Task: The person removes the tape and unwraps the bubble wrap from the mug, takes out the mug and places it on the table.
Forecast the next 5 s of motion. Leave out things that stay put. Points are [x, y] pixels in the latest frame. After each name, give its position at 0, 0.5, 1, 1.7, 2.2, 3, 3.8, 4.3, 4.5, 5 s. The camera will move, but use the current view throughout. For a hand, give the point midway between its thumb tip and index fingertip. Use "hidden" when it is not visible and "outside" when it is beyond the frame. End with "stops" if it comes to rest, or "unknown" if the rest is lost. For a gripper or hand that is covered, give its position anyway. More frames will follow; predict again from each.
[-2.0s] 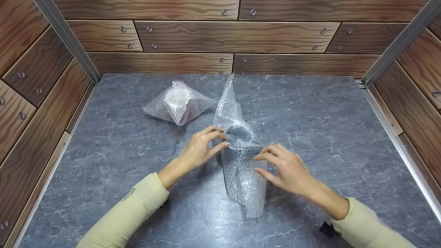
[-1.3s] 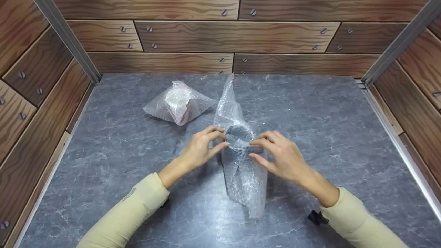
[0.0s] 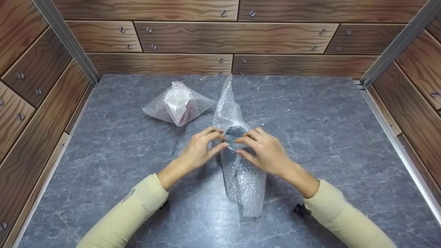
right hand: [242, 150] [242, 150] [244, 151] [249, 149] [252, 149] [258, 149] [266, 151] [269, 150] [272, 149] [277, 149]

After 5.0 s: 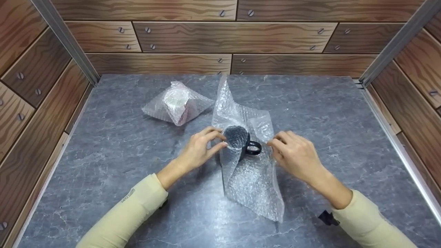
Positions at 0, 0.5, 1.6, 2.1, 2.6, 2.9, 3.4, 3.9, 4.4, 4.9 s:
right hand: [276, 148] [285, 148] [301, 150] [303, 153] [303, 156] [301, 155] [300, 157] [300, 158] [293, 154] [274, 150]

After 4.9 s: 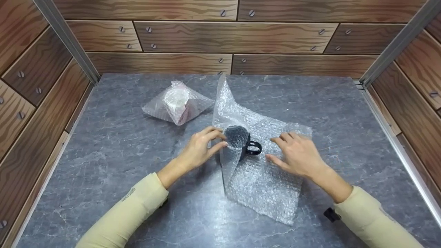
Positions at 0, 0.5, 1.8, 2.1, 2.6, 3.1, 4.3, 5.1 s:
left hand: [233, 145] [233, 145] [235, 143] [237, 141] [239, 139] [242, 144] [246, 150] [241, 147]
right hand: [274, 151] [261, 148] [259, 149] [261, 150] stops

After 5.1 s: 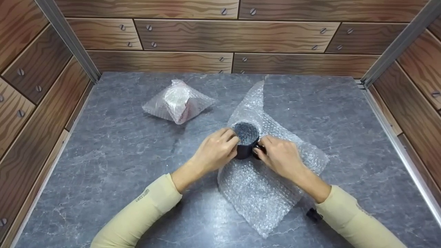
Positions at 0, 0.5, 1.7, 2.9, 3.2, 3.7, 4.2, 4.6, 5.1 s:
black mug: [245, 141] [246, 140] [248, 139] [256, 140] stops
left hand: [241, 146] [237, 141] [220, 125] [217, 132] [213, 136] [210, 138] [211, 138] [228, 139] [247, 140]
right hand: [264, 150] [265, 150] [268, 151] [275, 153] stops

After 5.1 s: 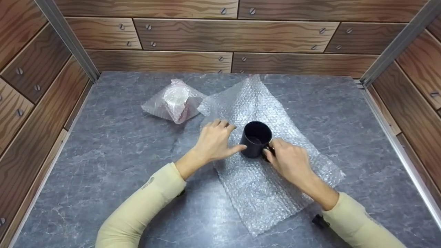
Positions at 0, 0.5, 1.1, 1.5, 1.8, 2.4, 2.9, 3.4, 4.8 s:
black mug: [256, 139] [256, 139] [256, 139] [257, 139] [258, 139] [257, 139] [258, 139] [254, 140] [216, 142]
clear bubble wrap sheet: [262, 156] [262, 156] [262, 156] [262, 156] [262, 156] [263, 155] [263, 155] [264, 154] [281, 144]
left hand: [246, 140] [255, 139] [259, 140] [262, 140] [262, 139] [262, 139] [262, 140] [259, 142] [223, 144]
right hand: [274, 153] [274, 152] [273, 153] [276, 157] [279, 164] [279, 172] [279, 174] [278, 173] [294, 168]

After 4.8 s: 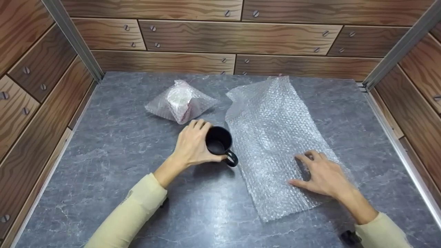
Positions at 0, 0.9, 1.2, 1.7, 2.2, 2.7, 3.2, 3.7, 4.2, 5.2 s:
black mug: [218, 143] [181, 142] [160, 152] [132, 158] [99, 176] [67, 185] [46, 188] [43, 188] [35, 197] [35, 197]
clear bubble wrap sheet: [283, 146] [298, 140] [297, 139] [296, 140] [298, 140] stops
left hand: [225, 145] [191, 144] [172, 151] [147, 156] [120, 168] [92, 174] [75, 176] [72, 177] [87, 164] [134, 144]
right hand: [296, 170] [308, 164] [308, 163] [308, 163] [307, 162] [307, 161] [307, 161] [310, 161] [309, 160] [306, 160]

